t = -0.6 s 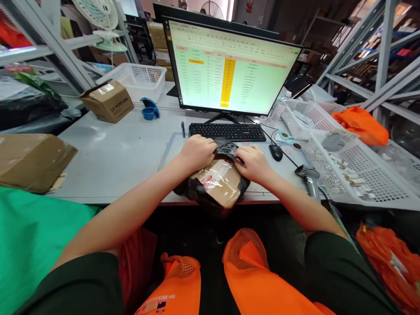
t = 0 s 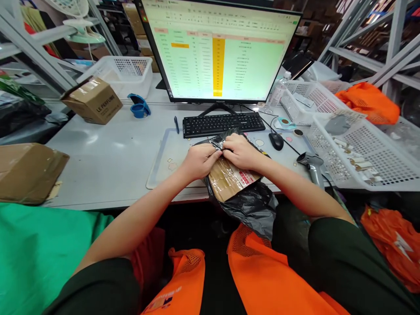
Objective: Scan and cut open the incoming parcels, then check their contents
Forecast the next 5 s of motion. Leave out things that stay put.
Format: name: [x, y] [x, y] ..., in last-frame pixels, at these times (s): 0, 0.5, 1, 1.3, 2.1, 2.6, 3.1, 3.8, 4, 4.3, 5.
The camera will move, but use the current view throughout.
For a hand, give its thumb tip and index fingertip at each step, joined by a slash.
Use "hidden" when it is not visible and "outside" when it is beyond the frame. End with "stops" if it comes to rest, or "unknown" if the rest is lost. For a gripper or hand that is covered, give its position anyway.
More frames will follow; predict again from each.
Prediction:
black plastic mailer bag: [243, 192] [215, 199] [223, 190] [226, 193] [234, 193] [206, 217] [215, 213] [220, 216] [220, 218] [219, 218] [240, 227]
taped cardboard box with red-and-white tape: [231, 178] [217, 176] [224, 176] [227, 178] [229, 178] [215, 186] [220, 187] [226, 187] [226, 186] [226, 185] [238, 194]
black and yellow utility knife: hidden [270, 163] [283, 135] [218, 139] [275, 156] [274, 169] stops
left hand: [221, 151]/[210, 161] [204, 154]/[193, 162] [198, 174]/[201, 176] [197, 183]/[206, 179] [217, 166]/[215, 154] [198, 161]/[207, 161] [205, 170]/[214, 171] [210, 157]/[211, 154] [211, 155]/[210, 156] [209, 151]/[208, 155] [216, 159]/[213, 166]
right hand: [222, 150]/[225, 156] [276, 161]/[280, 157] [286, 144]/[282, 152] [225, 147]/[217, 136] [279, 162]/[279, 153] [213, 168]/[202, 152] [215, 173]/[203, 161] [220, 158]/[212, 152] [223, 152]/[211, 150] [219, 151]/[209, 154] [207, 154]/[211, 162]

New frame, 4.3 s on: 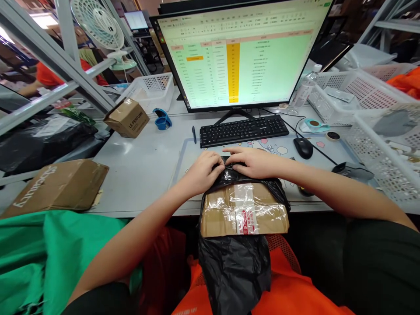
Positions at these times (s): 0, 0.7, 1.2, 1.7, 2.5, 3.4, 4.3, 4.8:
black plastic mailer bag: [235, 247] [259, 264] [241, 185] [202, 196] [189, 183] [222, 206] [205, 210] [210, 195]
taped cardboard box with red-and-white tape: [243, 207] [256, 220] [251, 215] [238, 195] [225, 200] [206, 188] [204, 176] [199, 172]
left hand: [224, 167]/[223, 171] [231, 177]/[229, 183] [222, 182]/[216, 194] unknown
right hand: [234, 167]/[225, 170] [222, 172]/[226, 179] [221, 179]/[238, 178] [239, 197]/[267, 186] [266, 212]/[263, 213] [254, 169]/[250, 171] [227, 207]/[220, 206] [220, 181]/[217, 168]

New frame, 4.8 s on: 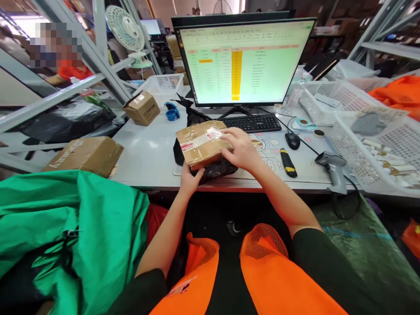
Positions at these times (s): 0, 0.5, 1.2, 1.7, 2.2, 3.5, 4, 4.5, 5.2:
black plastic mailer bag: [210, 169] [189, 165] [209, 143] [197, 165] [180, 157] stops
taped cardboard box with red-and-white tape: [203, 143] [204, 158] [227, 165] [231, 170] [214, 165] [216, 155] [216, 155] [215, 155] [218, 152]
black and yellow utility knife: [287, 163] [287, 163] [287, 163] [287, 163] [287, 163] [292, 170] [245, 192] [289, 168] [251, 179]
left hand: [201, 167]/[190, 155] [175, 167]/[170, 156] [188, 152]/[189, 158] [214, 125]/[210, 130] [197, 176]/[203, 163] [226, 186]/[221, 171] [230, 189]/[214, 168] [208, 183]/[202, 166] [229, 169]/[225, 156]
right hand: [219, 150]/[217, 142] [171, 145]/[187, 142] [240, 198]/[242, 175] [248, 187]/[247, 185] unknown

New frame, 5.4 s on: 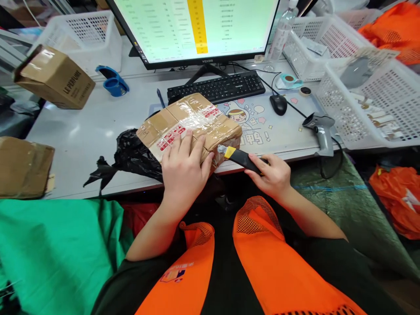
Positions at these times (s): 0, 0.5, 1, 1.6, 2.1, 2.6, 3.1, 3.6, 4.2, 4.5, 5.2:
taped cardboard box with red-and-white tape: [190, 134] [169, 143] [153, 146] [149, 142] [147, 142] [141, 146] [141, 139] [143, 140] [172, 149] [178, 149] [186, 147]
black and yellow utility knife: [240, 158] [284, 151] [223, 170] [193, 177] [190, 176] [241, 127] [205, 158] [249, 120] [208, 154] [189, 167] [298, 106]
left hand: [211, 154]/[203, 137] [141, 159]/[143, 145] [93, 161]/[106, 159] [173, 174]/[158, 168] [171, 176]/[159, 168] [155, 180]/[146, 176] [170, 162]/[163, 144] [165, 164]/[163, 147] [167, 178]/[141, 163] [184, 182]/[163, 178] [183, 183]/[167, 174]
right hand: [248, 168]/[249, 154] [283, 159]/[285, 150] [233, 177]/[226, 164] [207, 182]/[200, 170] [205, 182]/[197, 169] [239, 138]/[241, 125] [214, 165]/[211, 152] [248, 132]/[251, 121] [220, 161]/[210, 148] [199, 168]/[193, 159] [289, 117]/[294, 112]

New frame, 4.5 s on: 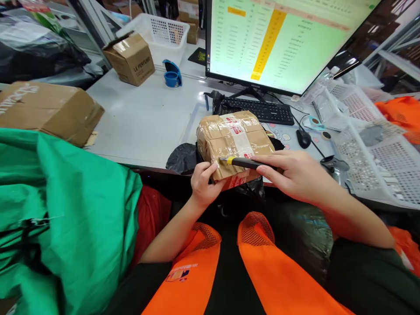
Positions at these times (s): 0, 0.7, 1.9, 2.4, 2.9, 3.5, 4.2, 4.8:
taped cardboard box with red-and-white tape: [235, 146] [239, 146] [241, 144] [244, 149] [243, 150] [242, 153] [240, 148] [231, 138]
black and yellow utility knife: [244, 163] [333, 145] [289, 116] [291, 139] [302, 149] stops
left hand: [227, 175]/[217, 165] [225, 176]/[216, 163] [242, 182]/[238, 173] [244, 136]/[239, 119] [244, 139]/[241, 124] [250, 130]/[245, 126] [268, 123]/[257, 122] [257, 147]/[246, 139]
right hand: [259, 165]/[248, 158] [329, 150]/[330, 148] [297, 96]/[312, 106] [287, 140]/[286, 132] [263, 156]/[259, 145] [260, 153]/[259, 153] [256, 154]/[255, 152] [259, 143]/[253, 142]

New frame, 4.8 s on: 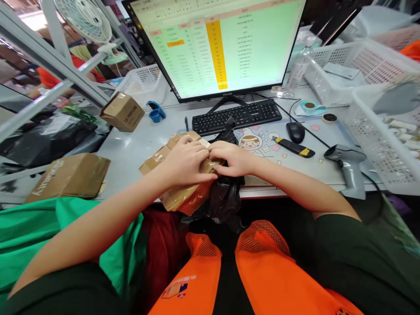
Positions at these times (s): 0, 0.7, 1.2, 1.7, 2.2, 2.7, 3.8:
taped cardboard box with red-and-white tape: [180, 171] [185, 167] [184, 168] [202, 165] [197, 173] [199, 164] [193, 164]
pale blue-white product box: hidden [202, 151] [194, 155] [203, 161] [201, 172] [207, 150] [299, 109]
left hand: [215, 170]/[204, 164] [207, 168]/[189, 175] [216, 189]/[198, 184] unknown
right hand: [215, 165]/[210, 165] [209, 163]/[205, 166] [200, 178]/[212, 184] [233, 173]/[241, 176] [211, 208]/[218, 201] [210, 168]/[213, 148] [327, 110]/[318, 106]

